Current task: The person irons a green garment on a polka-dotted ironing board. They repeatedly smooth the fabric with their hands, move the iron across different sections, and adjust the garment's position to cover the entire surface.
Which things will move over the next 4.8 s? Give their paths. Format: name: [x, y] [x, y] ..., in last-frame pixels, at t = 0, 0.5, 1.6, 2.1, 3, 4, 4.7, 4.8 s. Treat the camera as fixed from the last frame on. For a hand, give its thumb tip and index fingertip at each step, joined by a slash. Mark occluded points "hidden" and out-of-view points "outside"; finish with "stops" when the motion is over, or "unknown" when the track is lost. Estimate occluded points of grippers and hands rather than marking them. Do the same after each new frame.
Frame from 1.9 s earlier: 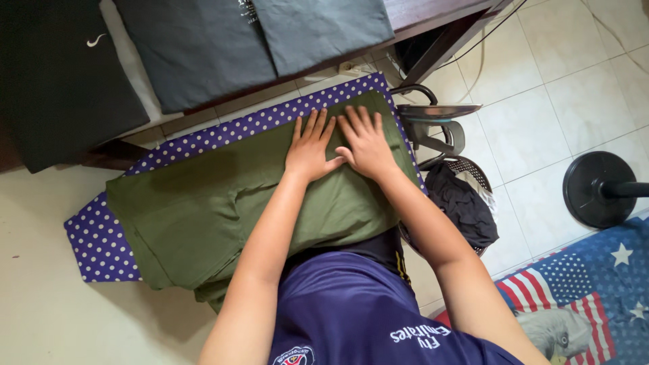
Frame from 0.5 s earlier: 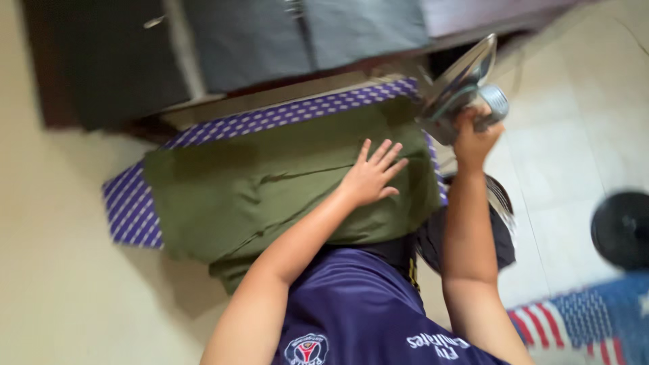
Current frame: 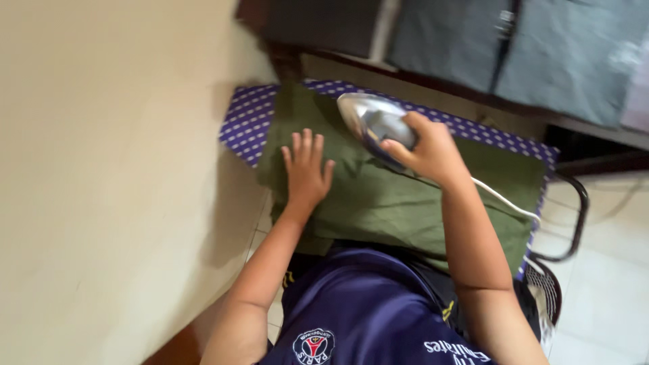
grey and silver clothes iron: [377, 128] [331, 147] [319, 144] [333, 161] [314, 179] [317, 149] stops
left hand: [331, 161]/[318, 136] [298, 160]/[280, 138] [292, 156]/[267, 135] [292, 155]/[284, 134] [274, 144]/[279, 133] [281, 169]/[257, 121] [284, 167]/[278, 122] [282, 167]/[281, 125]
right hand: [386, 145]/[401, 127] [319, 130]/[332, 131] [301, 128]/[312, 127] [317, 153]/[331, 149] [303, 192]/[315, 183] [297, 135]/[317, 134] [300, 138]/[317, 138] [302, 126]/[322, 134]

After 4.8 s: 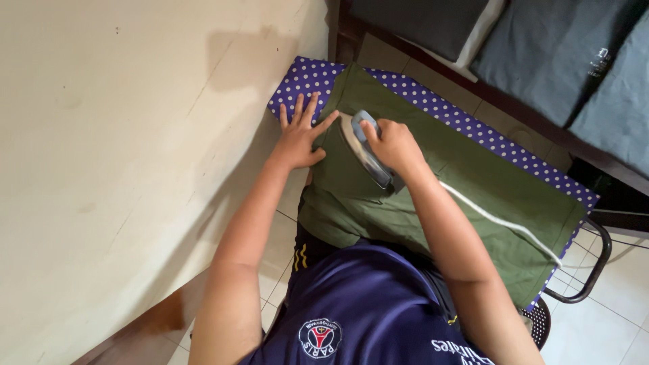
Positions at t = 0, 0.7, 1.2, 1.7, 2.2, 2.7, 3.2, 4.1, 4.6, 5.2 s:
grey and silver clothes iron: [369, 150] [353, 177] [369, 148] [411, 126] [404, 117] [396, 107] [392, 103] [383, 102] [391, 97] [410, 108]
left hand: [321, 154]/[338, 113] [324, 134]/[335, 120] [323, 138]/[322, 101] [362, 124]/[353, 94] [362, 119]/[353, 92] [365, 118]/[354, 88] [367, 118]/[349, 89] [353, 124]/[348, 87] [350, 124]/[355, 90] [362, 120]/[358, 94]
right hand: [363, 123]/[376, 137] [342, 180]/[353, 176] [353, 133]/[364, 135] [409, 100]/[417, 110] [399, 94]/[408, 101] [393, 84]/[402, 89] [390, 81]/[398, 83] [378, 85]/[382, 82] [392, 60]/[401, 74] [410, 84]/[420, 91]

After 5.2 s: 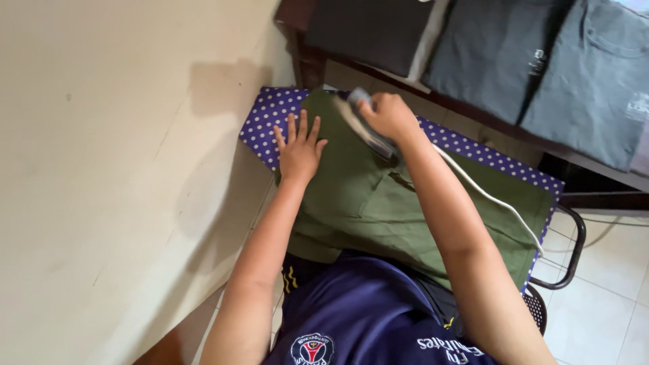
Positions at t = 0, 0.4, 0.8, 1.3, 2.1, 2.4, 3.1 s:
grey and silver clothes iron: [365, 124] [379, 139] [360, 127] [350, 120] [380, 135] [409, 151] [432, 181]
left hand: [324, 140]/[317, 117] [321, 138]/[315, 115] [320, 130]/[311, 109] [319, 132]/[301, 106] [329, 134]/[321, 108] [331, 134]/[321, 109] [383, 161]/[390, 141]
right hand: [359, 102]/[373, 107] [371, 118]/[378, 118] [353, 104]/[366, 113] [345, 92]/[357, 102] [373, 103]/[384, 114] [408, 123]/[420, 134] [429, 173]/[438, 175]

